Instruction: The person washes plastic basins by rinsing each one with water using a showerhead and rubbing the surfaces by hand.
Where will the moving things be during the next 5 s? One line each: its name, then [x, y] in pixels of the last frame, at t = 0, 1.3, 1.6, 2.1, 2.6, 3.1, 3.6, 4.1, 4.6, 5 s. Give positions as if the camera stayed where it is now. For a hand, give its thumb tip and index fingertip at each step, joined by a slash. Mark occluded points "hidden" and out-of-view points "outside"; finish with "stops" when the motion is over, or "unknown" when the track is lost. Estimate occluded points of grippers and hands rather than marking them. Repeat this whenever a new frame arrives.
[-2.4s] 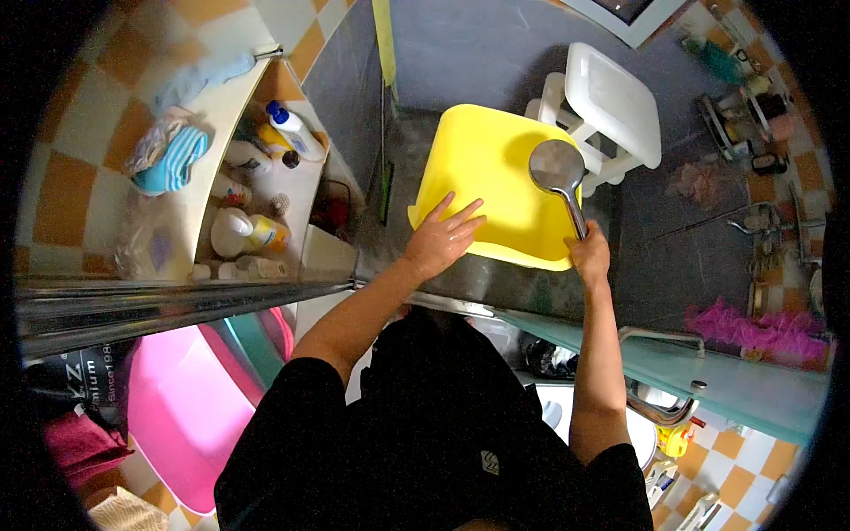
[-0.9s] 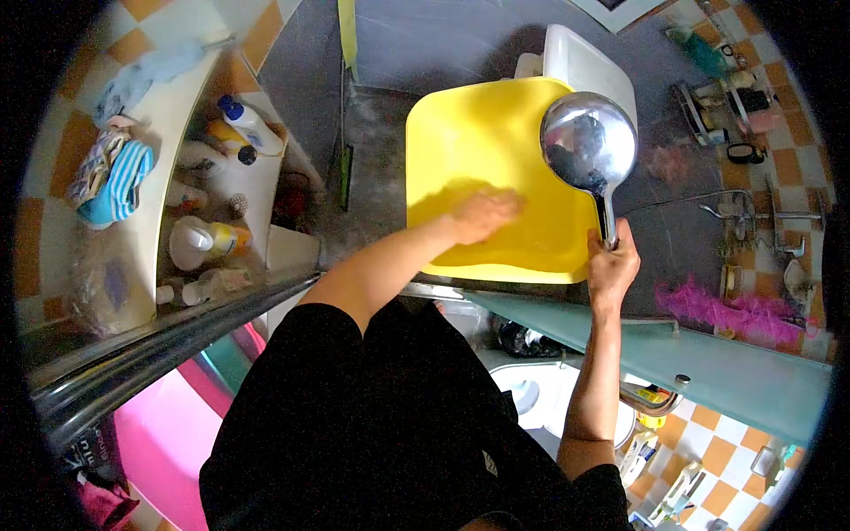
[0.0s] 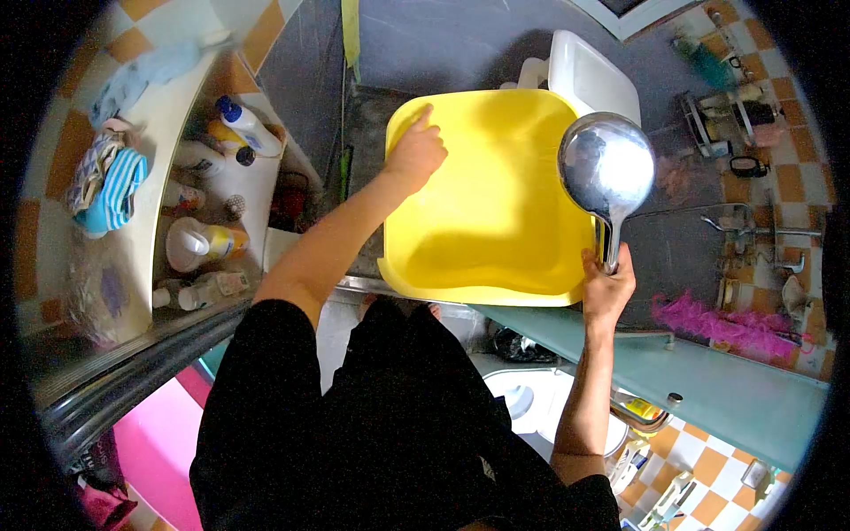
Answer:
yellow plastic basin: [489, 196] [469, 154] [492, 164] [534, 172] [532, 181] [532, 190] [532, 193] [538, 204] [535, 197] [532, 198]
chrome handheld showerhead: [607, 175] [458, 214] [454, 214] [503, 209] [494, 223] [491, 226] [498, 229] [502, 238] stops
left hand: [430, 156]/[431, 153] [428, 233]/[417, 217] [441, 242]/[428, 221] [454, 226]/[442, 219] [470, 248]/[472, 240] [455, 168]/[451, 143] [457, 158]/[451, 139] [463, 164]/[477, 142] [460, 163]/[451, 151] [478, 226]/[478, 216]
right hand: [590, 251]/[601, 260] [485, 253]/[496, 264] [492, 250]/[481, 262] [516, 267]/[504, 281] [512, 283]/[500, 289] [513, 289]/[501, 293] [512, 291]/[501, 300] [516, 301]/[505, 309] stops

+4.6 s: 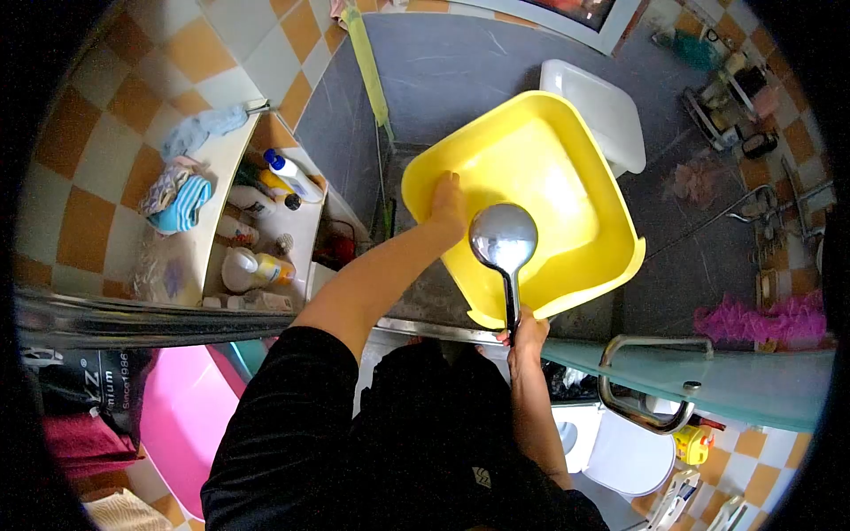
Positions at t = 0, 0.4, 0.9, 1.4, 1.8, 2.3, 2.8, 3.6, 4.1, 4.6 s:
yellow plastic basin: [525, 208] [522, 210] [535, 209] [533, 212] [529, 207] [527, 225] [533, 229] [465, 238] [464, 239] [475, 175]
chrome handheld showerhead: [505, 248] [503, 250] [512, 246] [515, 250] [504, 244] [513, 245] [521, 241] [499, 218] [550, 183] [512, 172]
left hand: [463, 192]/[455, 183] [485, 246]/[487, 239] [467, 192]/[466, 166] [492, 254]/[489, 244] [516, 297]/[511, 291] [525, 236]/[522, 220] [515, 312]/[505, 308] [477, 262]/[459, 245] [466, 219]/[461, 223] [427, 169]/[444, 167]
right hand: [522, 303]/[514, 312] [520, 303]/[512, 311] [521, 303]/[512, 311] [524, 304]/[515, 314] [518, 302]/[509, 312] [514, 311]/[505, 320] [519, 298]/[511, 300] [529, 252]/[500, 268] [547, 229]/[536, 250] [508, 230]/[500, 251]

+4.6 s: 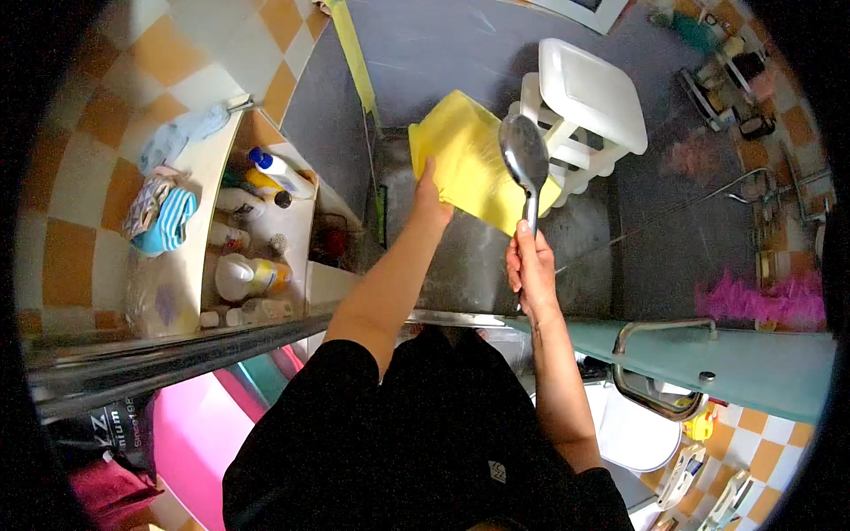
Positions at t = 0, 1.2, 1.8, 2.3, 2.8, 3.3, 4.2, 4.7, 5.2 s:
yellow plastic basin: [478, 162] [460, 195] [463, 181] [459, 180] [494, 183] [445, 195] [492, 198] [502, 216] [480, 188]
chrome handheld showerhead: [526, 163] [534, 126] [595, 155] [520, 153] [447, 186] [588, 206] [620, 140] [569, 110] [494, 218]
left hand: [427, 158]/[444, 154] [415, 199]/[422, 196] [363, 209]/[386, 197] [374, 219]/[391, 204] [422, 185]/[429, 179] [406, 176]/[417, 170] [447, 281]/[443, 276] [445, 292]/[447, 285] [440, 259]/[447, 237]
right hand: [524, 224]/[516, 247] [542, 189]/[541, 217] [591, 203]/[580, 228] [536, 221]/[535, 248] [463, 244]/[466, 255] [569, 246]/[567, 265] [613, 199]/[611, 217] [575, 180]/[572, 191] [521, 269]/[525, 278]

